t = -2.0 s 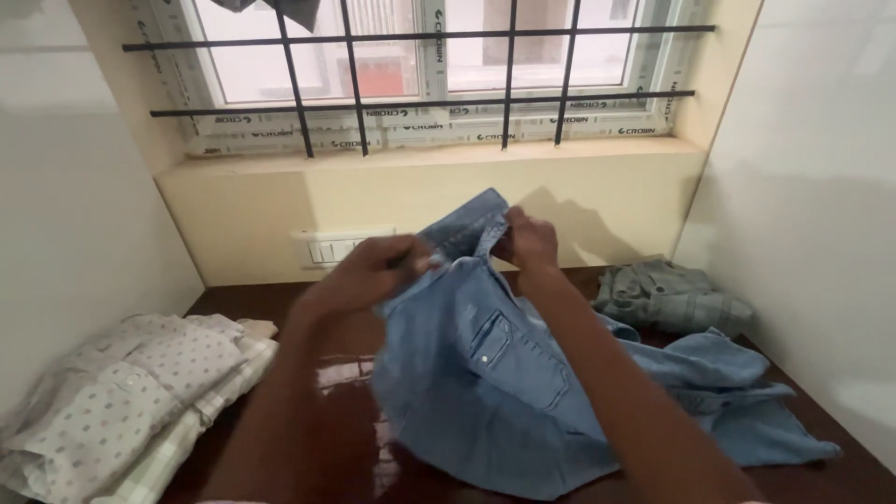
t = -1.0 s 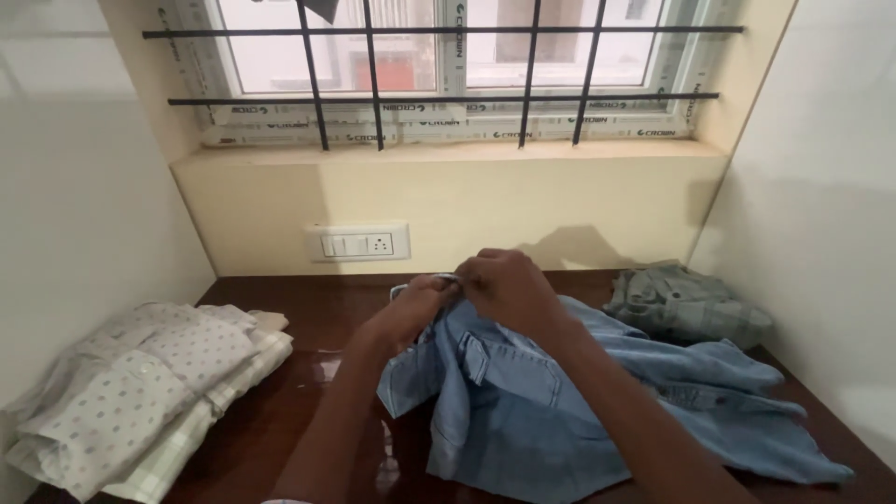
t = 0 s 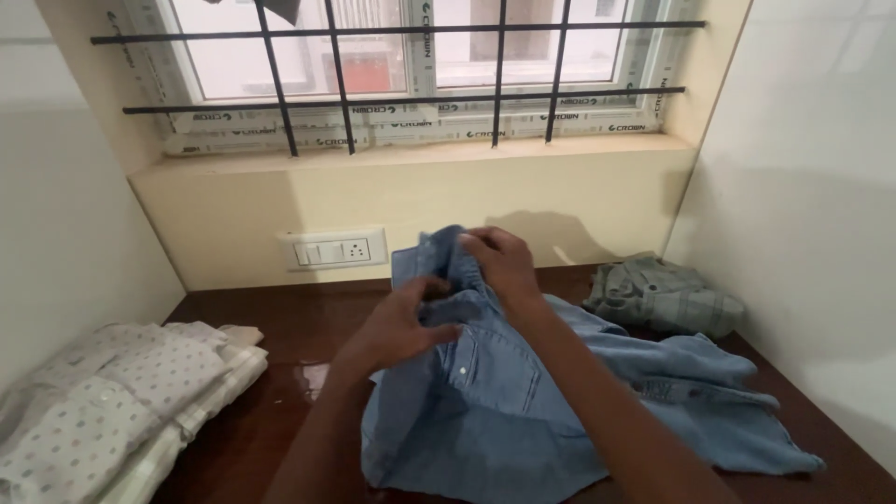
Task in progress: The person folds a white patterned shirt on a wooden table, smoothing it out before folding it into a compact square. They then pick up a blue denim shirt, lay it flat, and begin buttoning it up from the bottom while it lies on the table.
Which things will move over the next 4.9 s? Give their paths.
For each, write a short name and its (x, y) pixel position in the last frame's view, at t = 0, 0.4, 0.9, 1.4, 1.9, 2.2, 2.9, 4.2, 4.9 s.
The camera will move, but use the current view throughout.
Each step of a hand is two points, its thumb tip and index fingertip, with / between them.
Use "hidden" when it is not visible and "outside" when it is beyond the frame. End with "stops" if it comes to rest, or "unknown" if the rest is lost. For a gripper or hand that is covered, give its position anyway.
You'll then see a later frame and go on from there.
blue denim shirt: (521, 385) (525, 387) (524, 394) (527, 394) (513, 391) (484, 392) (486, 388) (482, 387) (478, 385)
left hand: (455, 324)/(446, 287) (452, 301)/(463, 298) (446, 302)/(454, 308) (460, 324)/(467, 321) (471, 299)/(480, 303) (422, 262)/(439, 271) (436, 286)/(438, 291) (446, 294)/(456, 296) (446, 308)/(456, 306)
right hand: (465, 237)/(463, 238) (449, 306)/(448, 279) (459, 296)/(468, 291) (491, 273)/(486, 283) (443, 282)/(437, 263) (441, 269)/(441, 261) (459, 279)/(446, 288) (458, 298)/(460, 287) (462, 289)/(463, 287)

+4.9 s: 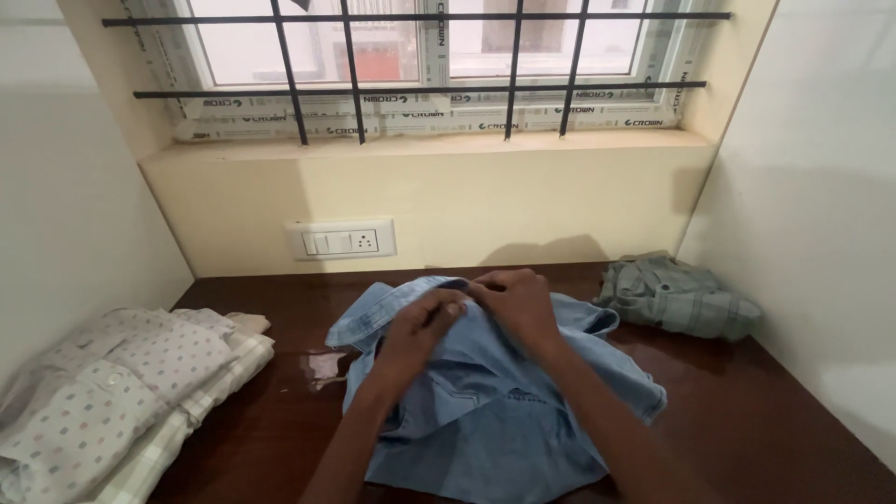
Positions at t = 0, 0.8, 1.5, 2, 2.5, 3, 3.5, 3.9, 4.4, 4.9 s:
left hand: (457, 307)/(467, 305) (452, 274)/(466, 290) (448, 314)/(450, 316) (499, 345)/(484, 331) (470, 316)/(483, 327) (486, 339)/(486, 326) (471, 341)/(478, 336) (489, 362)/(503, 349) (335, 386)/(322, 388) (442, 448)/(424, 411)
right hand: (473, 287)/(474, 286) (467, 277)/(475, 256) (469, 307)/(460, 310) (462, 281)/(457, 279) (488, 332)/(497, 314) (498, 337)/(502, 327) (494, 338)/(495, 336) (530, 313)/(523, 310) (472, 258)/(470, 255) (382, 332)/(410, 319)

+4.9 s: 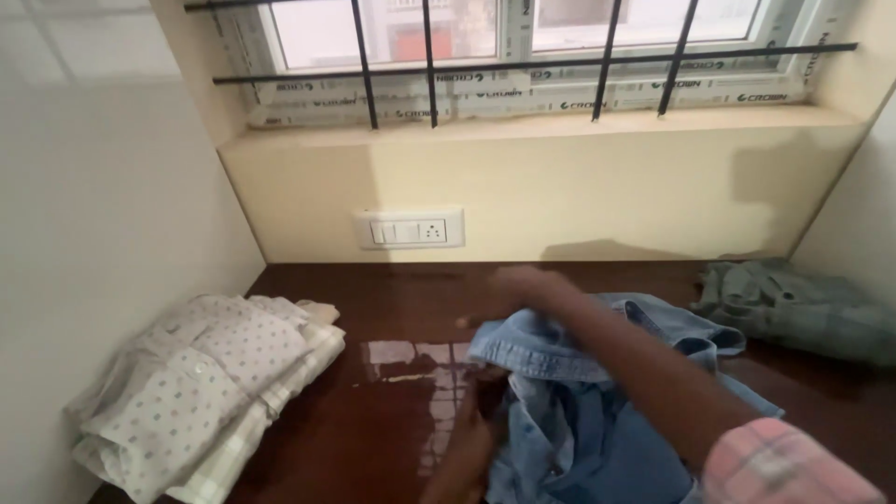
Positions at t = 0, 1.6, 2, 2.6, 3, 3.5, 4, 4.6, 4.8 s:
blue denim shirt: (595, 406) (783, 203) (751, 186) (546, 359) (529, 365) (523, 370) (525, 365) (528, 368) (531, 370)
left hand: (520, 449)/(499, 407) outside outside (495, 226)/(470, 218) (509, 303)/(490, 292) (508, 306)/(498, 298) (511, 293)/(502, 292) (500, 286)/(499, 290) (502, 286)/(497, 292)
right hand: (459, 322)/(485, 308) outside unknown

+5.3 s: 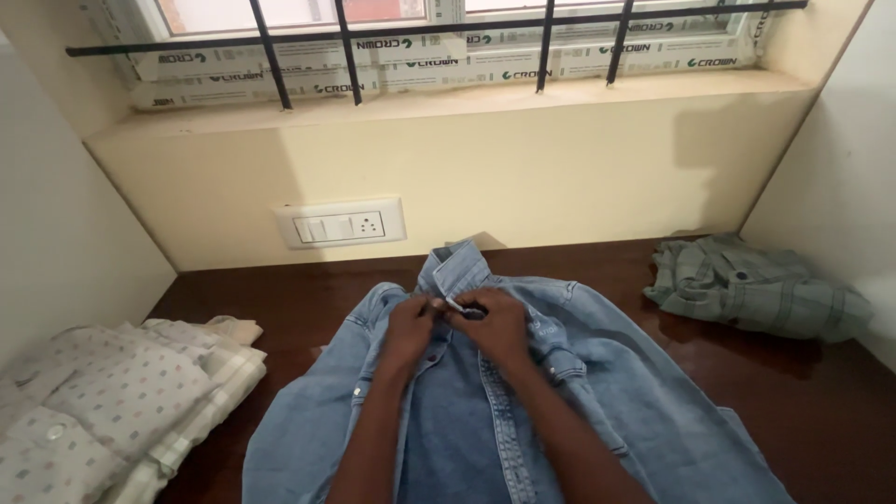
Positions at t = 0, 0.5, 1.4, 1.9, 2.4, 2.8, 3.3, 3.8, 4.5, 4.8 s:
left hand: (439, 303)/(440, 308) (440, 309)/(427, 288) (438, 308)/(441, 300) (449, 311)/(442, 308) (450, 314)/(443, 312) (441, 304)/(433, 309) (446, 310)/(436, 308) (434, 306)/(433, 309) (428, 311)/(437, 298) (431, 307)/(437, 298)

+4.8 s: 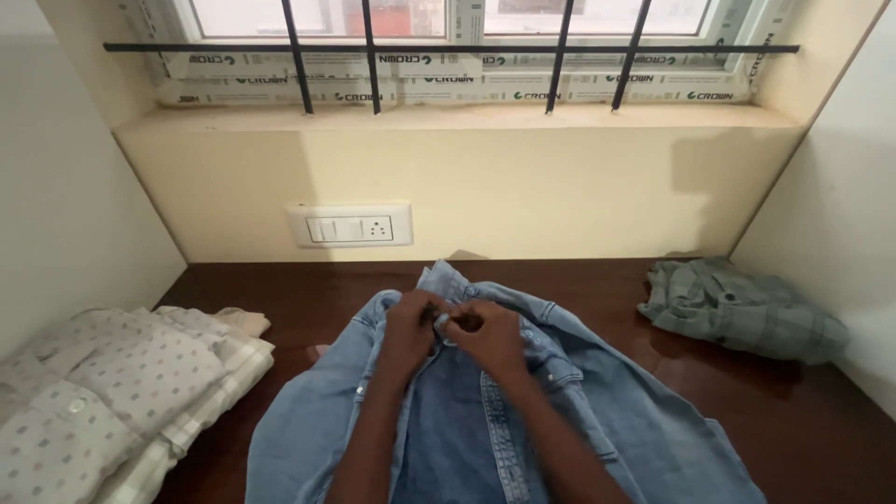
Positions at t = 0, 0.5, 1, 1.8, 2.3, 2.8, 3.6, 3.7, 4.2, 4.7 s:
left hand: (433, 314)/(440, 306) (434, 336)/(425, 329) (430, 355)/(422, 345) (441, 342)/(441, 338) stops
right hand: (447, 326)/(454, 313) (490, 313)/(508, 303) (483, 357)/(504, 341) (471, 352)/(462, 341) (465, 359)/(455, 340) (453, 348)/(452, 341) stops

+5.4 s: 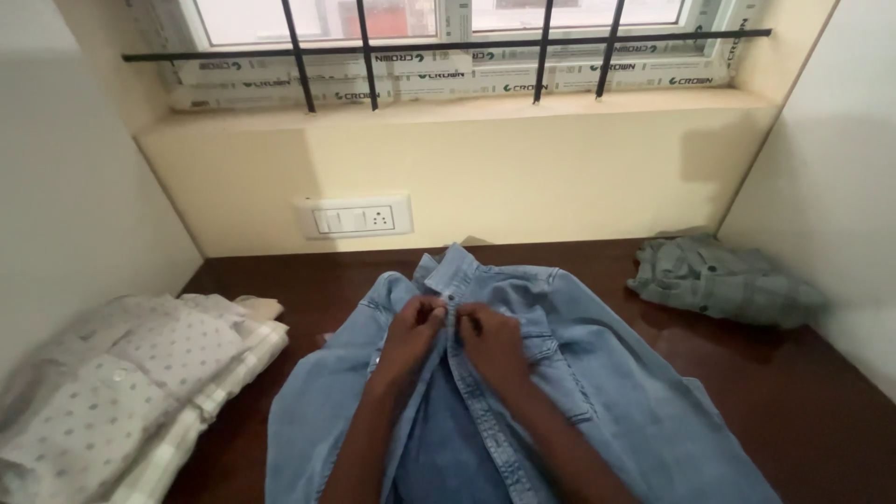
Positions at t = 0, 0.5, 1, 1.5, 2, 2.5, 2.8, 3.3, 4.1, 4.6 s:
blue denim shirt: (479, 395) (479, 394) (473, 389) (475, 388) (475, 388) (476, 388) (473, 389) (475, 376) (475, 384) (469, 386)
left hand: (441, 311)/(445, 312) (424, 366)/(412, 377) (420, 341)/(429, 351) (422, 345)/(425, 355) (426, 345)/(432, 354) (426, 345)/(431, 354) (428, 363)/(451, 326) (434, 358)/(432, 356) (437, 355)/(431, 353) (428, 328)/(426, 331)
right hand: (463, 319)/(462, 309) (456, 379)/(472, 377) (451, 344)/(453, 349) (452, 341)/(455, 339) (443, 347)/(445, 341) (438, 356)/(441, 345) (439, 367)/(447, 354) (440, 363)/(445, 349) (447, 353)/(447, 349) (433, 327)/(441, 319)

